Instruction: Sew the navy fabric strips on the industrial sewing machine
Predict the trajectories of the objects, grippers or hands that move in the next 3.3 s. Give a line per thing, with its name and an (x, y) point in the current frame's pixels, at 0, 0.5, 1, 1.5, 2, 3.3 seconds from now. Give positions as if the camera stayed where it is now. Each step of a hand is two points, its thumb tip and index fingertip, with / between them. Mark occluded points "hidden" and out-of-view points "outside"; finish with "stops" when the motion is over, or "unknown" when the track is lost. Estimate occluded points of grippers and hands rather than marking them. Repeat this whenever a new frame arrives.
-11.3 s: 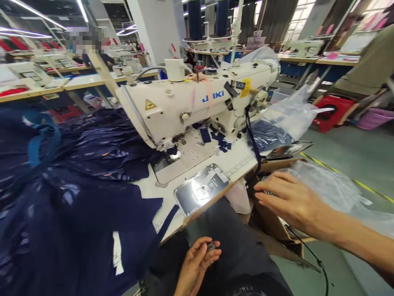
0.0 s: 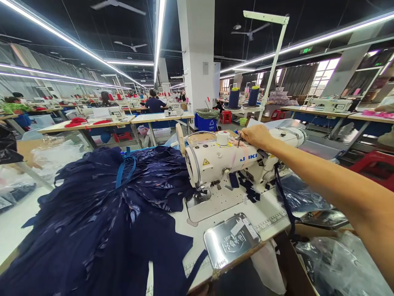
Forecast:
round metal bobbin: hidden hidden hidden (205, 254) (205, 262) (194, 252)
right hand: (239, 132)/(244, 136) (245, 241)/(233, 214) outside/(187, 256) outside/(192, 233) (197, 254)/(199, 259) (206, 249)/(204, 256)

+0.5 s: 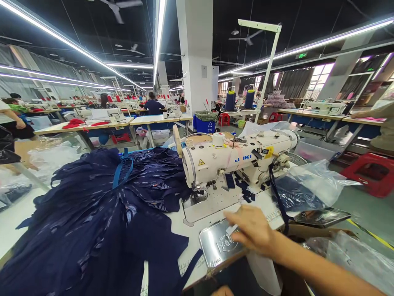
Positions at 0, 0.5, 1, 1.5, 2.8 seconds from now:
round metal bobbin: hidden hidden (199, 252) (199, 259) (188, 251)
right hand: (237, 238)/(225, 212) outside/(180, 252) (196, 292)/(186, 231) (191, 252)/(193, 256) (200, 247)/(198, 254)

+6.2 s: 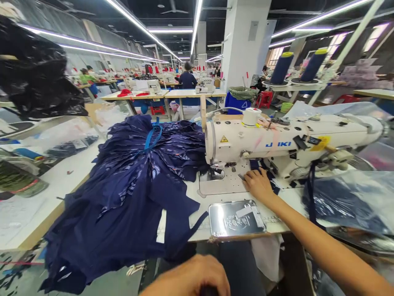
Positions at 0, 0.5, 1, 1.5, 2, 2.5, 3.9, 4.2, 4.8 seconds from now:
right hand: (244, 180)/(245, 181) (233, 172)/(233, 175) (225, 172)/(225, 177) (227, 173)/(231, 178) (227, 173)/(225, 176) (227, 171)/(222, 175) (229, 172)/(225, 176) (239, 174)/(240, 176) (226, 171)/(228, 175)

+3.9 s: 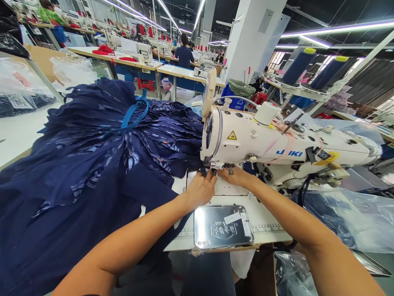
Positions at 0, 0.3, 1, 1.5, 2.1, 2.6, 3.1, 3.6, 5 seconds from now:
navy fabric piece with strip: hidden hidden (197, 167) (201, 166) (207, 170) (209, 170) (208, 170) (209, 171) (201, 170)
left hand: (212, 187)/(212, 183) (213, 186)/(212, 181) (209, 181)/(210, 178) (209, 174)/(209, 173) (204, 173)/(206, 175) (211, 173)/(212, 172) (210, 174)/(211, 174) (209, 175)/(211, 176) (199, 188)/(194, 195)
right hand: (220, 171)/(214, 174) (230, 175)/(231, 177) (216, 170)/(217, 173) (215, 170)/(214, 176) (216, 171)/(217, 173) (213, 172)/(212, 174) (212, 173)/(211, 176) (212, 173)/(210, 175) (215, 171)/(213, 173)

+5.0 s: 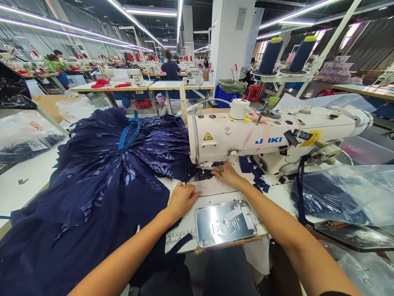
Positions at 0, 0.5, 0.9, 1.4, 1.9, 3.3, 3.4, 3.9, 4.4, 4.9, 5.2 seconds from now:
navy fabric piece with strip: (198, 174) (204, 172) stops
left hand: (197, 192)/(194, 199) (205, 175)/(205, 180) (204, 178)/(206, 180) (201, 179)/(203, 178) (204, 185)/(210, 180) (207, 187)/(210, 178) (207, 187)/(210, 179) (208, 188)/(210, 179) (208, 188)/(210, 179) (207, 188)/(211, 179) (205, 183)/(207, 177)
right hand: (212, 172)/(211, 175) (210, 174)/(209, 176) (210, 175)/(208, 178) (210, 173)/(208, 175) (216, 178)/(214, 179) (215, 176)/(214, 176) (214, 176)/(213, 175) (214, 177)/(214, 175) (217, 175)/(215, 178) (226, 175)/(229, 174) (213, 175)/(209, 176)

